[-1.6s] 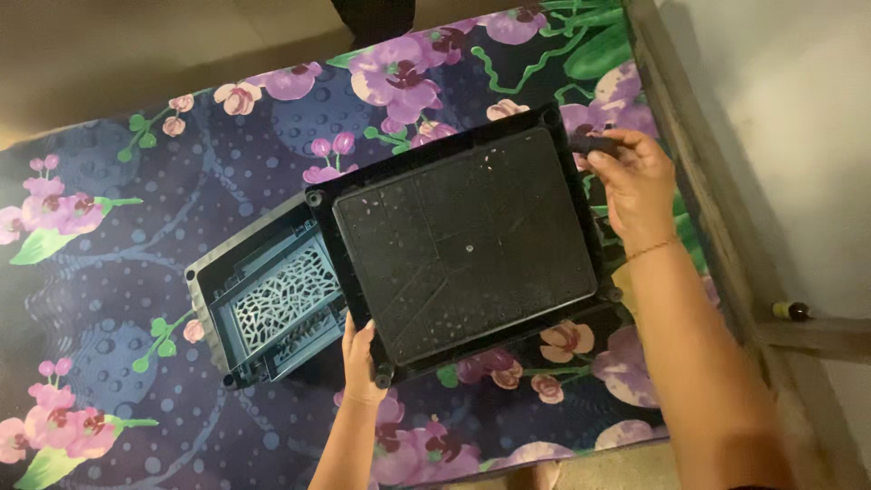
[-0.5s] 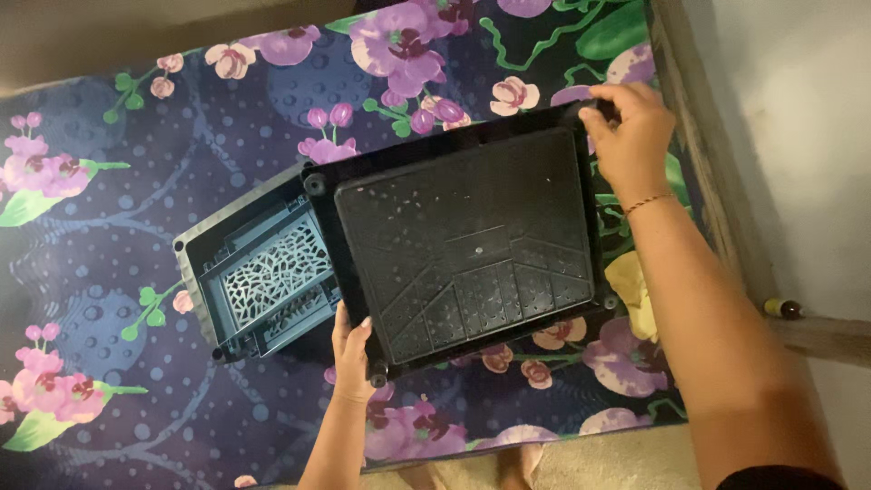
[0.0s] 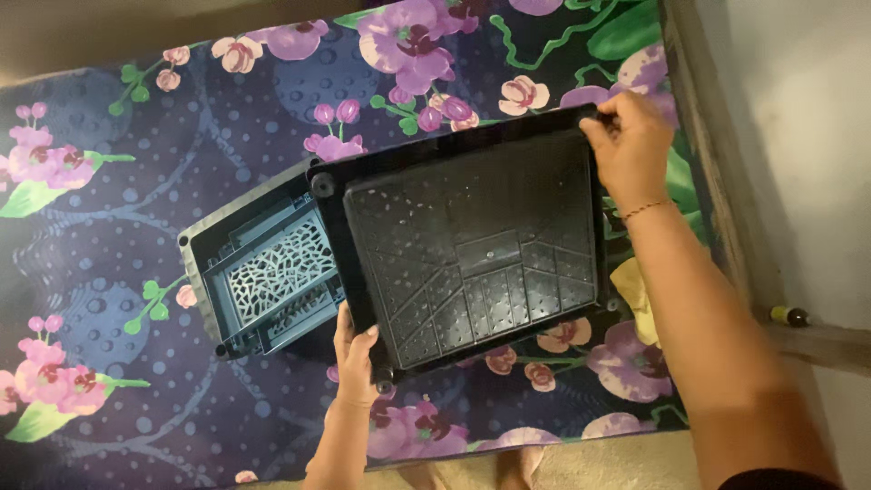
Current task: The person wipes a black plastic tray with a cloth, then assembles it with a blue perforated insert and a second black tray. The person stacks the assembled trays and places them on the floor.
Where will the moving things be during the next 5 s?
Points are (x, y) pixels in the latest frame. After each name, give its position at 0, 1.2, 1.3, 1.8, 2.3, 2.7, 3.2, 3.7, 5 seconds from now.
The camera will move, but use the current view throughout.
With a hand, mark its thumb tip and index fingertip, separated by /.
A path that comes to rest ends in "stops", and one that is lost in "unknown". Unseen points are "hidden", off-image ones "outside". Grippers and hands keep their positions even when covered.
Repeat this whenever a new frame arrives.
black plastic tray: (468, 248) (466, 184) (493, 167) (532, 229) (497, 258) (488, 273) (501, 271) (488, 276) (488, 276)
blue perforated panel: (279, 272) (279, 272) (279, 272) (279, 272) (279, 272) (279, 272) (279, 272) (246, 269) (375, 276)
left hand: (373, 332)/(367, 290) (482, 281)/(454, 254) (517, 281)/(491, 246) (427, 262)/(365, 233) (420, 298)/(410, 298) (417, 305)/(403, 300) (409, 313)/(396, 300) (253, 296)/(253, 288) (360, 352)/(344, 353)
right hand: (584, 122)/(602, 112) (443, 290)/(508, 207) (467, 267)/(539, 199) (618, 253)/(617, 232) (571, 262)/(593, 252) (552, 275)/(569, 264) (544, 267)/(573, 246) (314, 286)/(319, 270) (409, 281)/(411, 266)

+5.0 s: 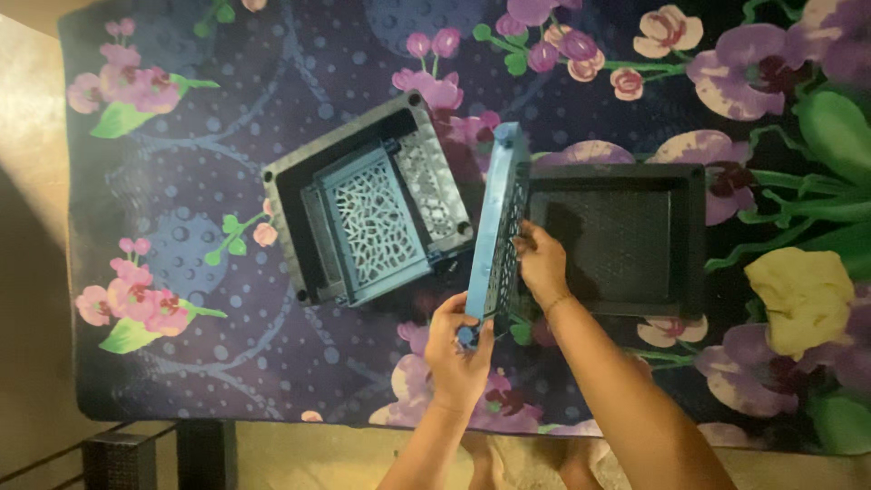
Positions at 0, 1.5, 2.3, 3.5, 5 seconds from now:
blue perforated panel: (499, 231) (509, 225) (511, 224) (519, 228) (519, 228)
blue perforated panel: (374, 225) (374, 225) (374, 225) (368, 223) (773, 231)
left hand: (487, 320)/(469, 319) (511, 298)/(489, 271) (512, 309)/(491, 274) (487, 338)/(463, 303) (671, 347)/(673, 296)
right hand: (517, 236)/(519, 219) (511, 281)/(517, 261) (517, 258)/(519, 219) (400, 224)/(415, 199) (790, 277)/(812, 269)

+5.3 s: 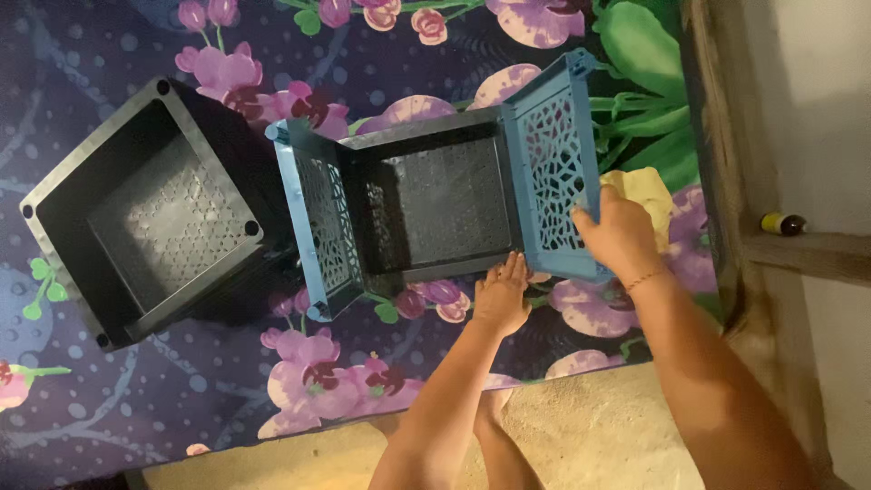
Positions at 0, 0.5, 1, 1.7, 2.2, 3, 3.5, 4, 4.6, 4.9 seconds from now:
blue perforated panel: (320, 220) (320, 220) (320, 220) (325, 193) (313, 203) stops
blue perforated panel: (558, 170) (539, 166) (544, 172) (544, 174) (550, 186) (502, 204) (502, 204) hidden hidden hidden
black plastic tray: (147, 214) (147, 214) (147, 214) (147, 214) (147, 214) (183, 207) (135, 200) (399, 176) (462, 187) (457, 183)
left hand: (524, 306)/(519, 254) (530, 299)/(521, 244) (522, 280)/(512, 222) (359, 222)/(299, 187) (369, 227)/(308, 189) (163, 303)/(127, 312) (95, 322)/(64, 318) (289, 316)/(258, 294) (356, 304)/(318, 286) (339, 303)/(327, 276)
right hand: (573, 210)/(597, 201) (540, 203)/(569, 145) (552, 212)/(571, 154) (550, 212)/(572, 153) (542, 219)/(575, 153) (271, 213)/(291, 167) (272, 203)/(281, 164) (544, 238)/(585, 202) (595, 245)/(632, 212) (612, 242)/(623, 218)

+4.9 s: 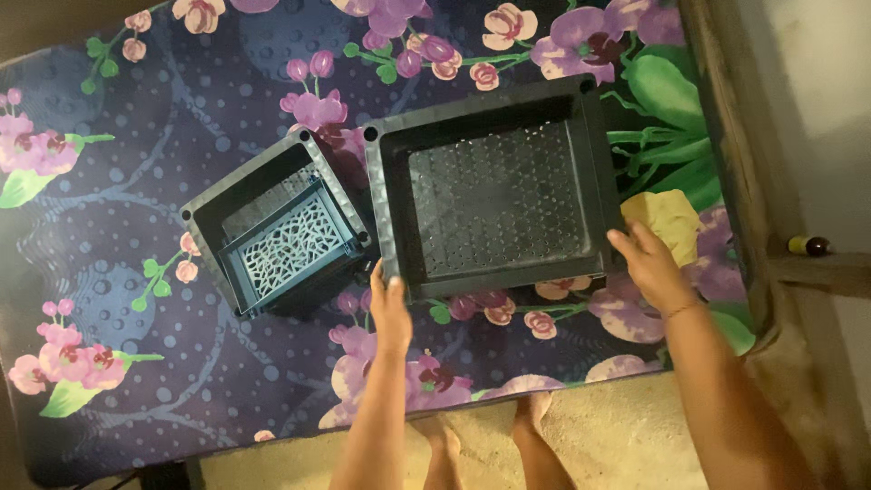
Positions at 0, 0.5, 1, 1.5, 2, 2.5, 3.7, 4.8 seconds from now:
black plastic tray: (490, 191) (494, 199) (487, 200) (488, 205) (485, 202) (496, 217) stops
blue perforated panel: (290, 245) (290, 245) (290, 245) (290, 245) (290, 245) (290, 245) (281, 252) (361, 215)
left hand: (396, 278)/(385, 259) (401, 287)/(394, 274) (394, 269)/(382, 260) (400, 272)/(374, 260) (427, 250)/(384, 216) (435, 256)/(388, 217) (201, 291)/(165, 297) (353, 314)/(329, 288)
right hand: (611, 233)/(621, 219) (607, 248)/(612, 242) (575, 220)/(598, 181) (570, 219)/(594, 178) (541, 218)/(581, 163) (539, 223)/(580, 168) (306, 264)/(324, 264) (403, 214)/(420, 204)

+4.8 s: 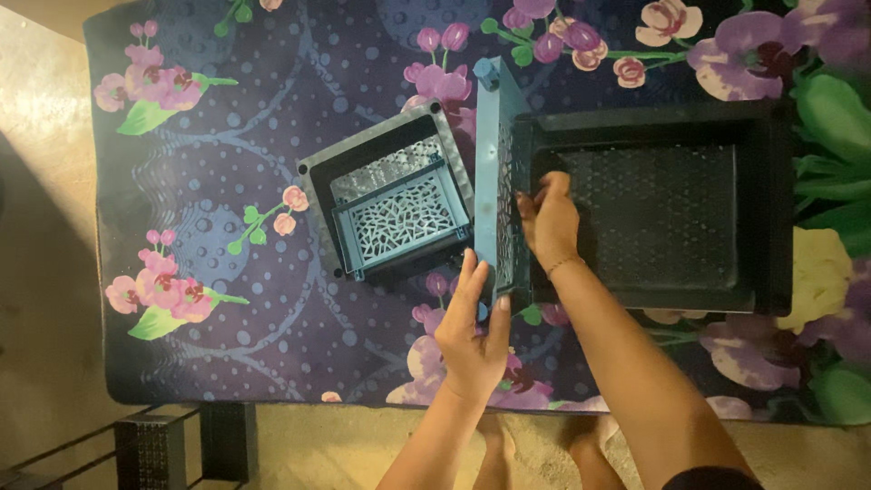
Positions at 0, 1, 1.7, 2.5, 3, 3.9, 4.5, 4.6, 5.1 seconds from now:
blue perforated panel: (498, 191) (518, 199) (534, 209) (524, 201) stops
blue perforated panel: (401, 222) (401, 222) (401, 222) (405, 210) (325, 183) outside outside outside (856, 177)
left hand: (500, 298)/(479, 265) (532, 313)/(516, 280) (553, 347)/(527, 292) (364, 296)/(348, 279) (337, 292)/(320, 280) (778, 353)/(797, 275) (768, 320)/(798, 266) (759, 312)/(793, 263) (739, 313)/(778, 269)
right hand: (524, 195)/(544, 187) (511, 228)/(509, 190) (609, 313)/(610, 313) (420, 242)/(427, 234) (343, 239)/(332, 213) outside outside outside (843, 173)/outside

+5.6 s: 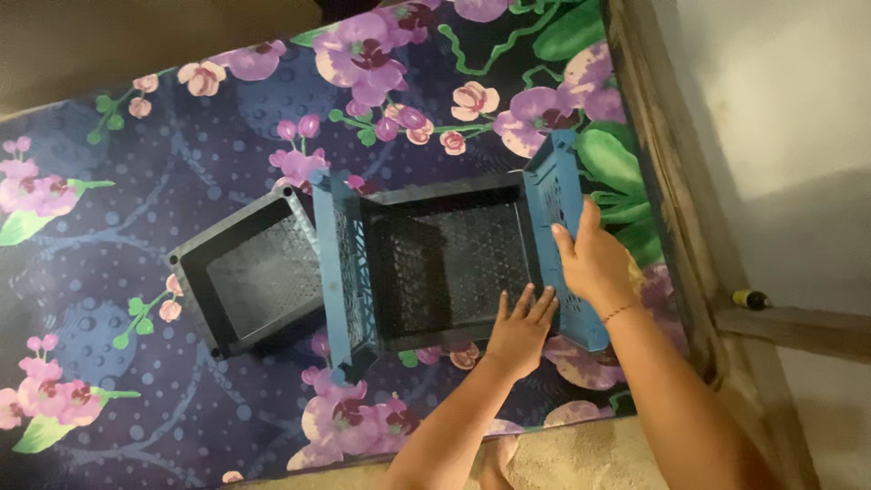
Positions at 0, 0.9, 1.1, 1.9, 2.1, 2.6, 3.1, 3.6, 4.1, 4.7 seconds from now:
blue perforated panel: (563, 238) (518, 233) (518, 233) (518, 233) (518, 233) (518, 233) hidden hidden hidden hidden
black plastic tray: (253, 272) (253, 272) (253, 272) (279, 241) (269, 246) (16, 269) (330, 219) (429, 257) (430, 244) (420, 251)
left hand: (535, 337)/(554, 297) (353, 425)/(361, 416) (236, 377)/(240, 375) (247, 315)/(218, 316) (220, 321)/(202, 324) outside (204, 370)/(159, 366) (304, 370)/(274, 360) (312, 362)/(280, 352) (312, 332)/(256, 294)
right hand: (555, 228)/(588, 197) (529, 223)/(568, 170) (312, 393)/(312, 361) (343, 252)/(362, 233) (339, 256)/(352, 241) (187, 296)/(204, 254) (496, 309)/(544, 281) (560, 320)/(599, 297) (562, 317)/(600, 291) (534, 286)/(587, 230)

